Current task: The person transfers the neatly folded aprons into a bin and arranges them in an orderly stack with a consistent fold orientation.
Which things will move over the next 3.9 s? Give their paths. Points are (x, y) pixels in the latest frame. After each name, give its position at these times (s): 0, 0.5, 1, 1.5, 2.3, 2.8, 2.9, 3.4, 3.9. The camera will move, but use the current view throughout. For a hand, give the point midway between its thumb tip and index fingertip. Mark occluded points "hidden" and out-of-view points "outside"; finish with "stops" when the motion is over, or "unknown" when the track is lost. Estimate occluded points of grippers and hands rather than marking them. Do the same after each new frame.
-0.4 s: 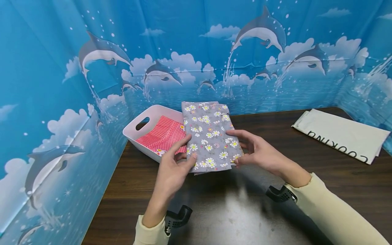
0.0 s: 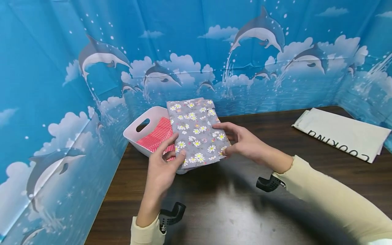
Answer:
purple daisy-print apron: (197, 133) (182, 128) (175, 127) (170, 129) (161, 130) (158, 130) (158, 130) (164, 127) (166, 126)
left hand: (177, 144) (165, 139) (158, 139) (154, 140) (146, 140) (143, 141) (144, 141) (151, 139) (157, 139)
right hand: (213, 139) (199, 132) (190, 130) (186, 130) (177, 130) (174, 129) (174, 129) (180, 126) (182, 125)

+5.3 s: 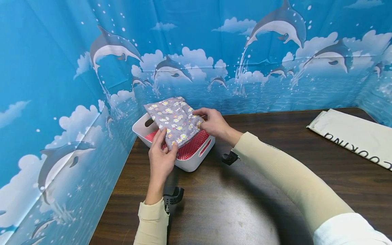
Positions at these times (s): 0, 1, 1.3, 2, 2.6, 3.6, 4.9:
purple daisy-print apron: (175, 120) (173, 124) (172, 123) (169, 123) (175, 137) stops
white apron with COOKING lettering: (354, 136) (354, 136) (354, 136) (354, 136) (354, 136) (354, 136) (364, 136)
left hand: (166, 135) (170, 138) (170, 138) (168, 137) (172, 139) (239, 165) (257, 184)
right hand: (192, 120) (191, 118) (191, 121) (187, 119) (200, 120) (249, 125) (320, 131)

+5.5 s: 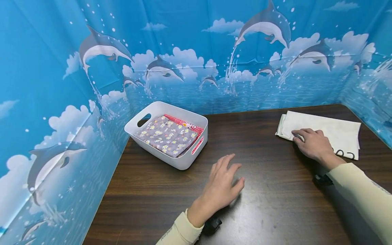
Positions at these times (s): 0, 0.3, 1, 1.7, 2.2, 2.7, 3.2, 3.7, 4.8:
white apron with COOKING lettering: (322, 131) (305, 133) (275, 138) (269, 141) (266, 148) (264, 154) (263, 157) (262, 158) (258, 156)
left hand: (237, 172) (233, 170) (235, 171) (251, 175) (246, 170) (252, 174) (241, 173) (240, 173) (234, 165)
right hand: (290, 134) (277, 142) (258, 156) (278, 146) (270, 159) (267, 152) (267, 156) (267, 157) (261, 157)

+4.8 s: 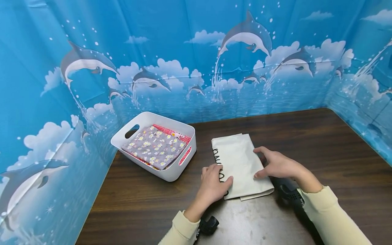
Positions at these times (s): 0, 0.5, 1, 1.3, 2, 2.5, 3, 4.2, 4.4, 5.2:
white apron with COOKING lettering: (241, 165) (240, 164) (239, 163) (238, 164) (235, 164) (233, 162) (232, 163) (229, 153) (224, 149) (199, 132)
left hand: (222, 173) (221, 168) (220, 168) (218, 169) (218, 174) (216, 173) (214, 172) (210, 162) (207, 158) (183, 147)
right hand: (249, 164) (244, 165) (246, 170) (245, 169) (241, 173) (239, 170) (240, 172) (238, 165) (237, 160) (215, 143)

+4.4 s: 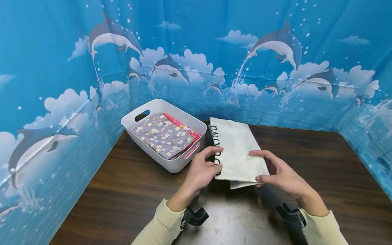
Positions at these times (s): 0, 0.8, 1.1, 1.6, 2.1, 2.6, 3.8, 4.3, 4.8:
white apron with COOKING lettering: (236, 152) (215, 131) (203, 125) (189, 119) (181, 113) (181, 109) (174, 110) (164, 108) (156, 112)
left hand: (218, 158) (198, 142) (189, 137) (177, 133) (169, 130) (167, 126) (164, 125) (158, 123) (151, 123)
right hand: (247, 166) (229, 144) (218, 136) (206, 128) (200, 123) (198, 118) (192, 119) (184, 116) (176, 116)

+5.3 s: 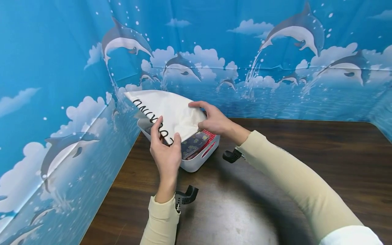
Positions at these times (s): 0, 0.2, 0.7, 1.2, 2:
white apron with COOKING lettering: (169, 114) (169, 114) (178, 129) stops
left hand: (165, 125) (166, 124) (163, 135) (169, 136) (174, 137)
right hand: (189, 115) (190, 115) (194, 115) (197, 118) (191, 126)

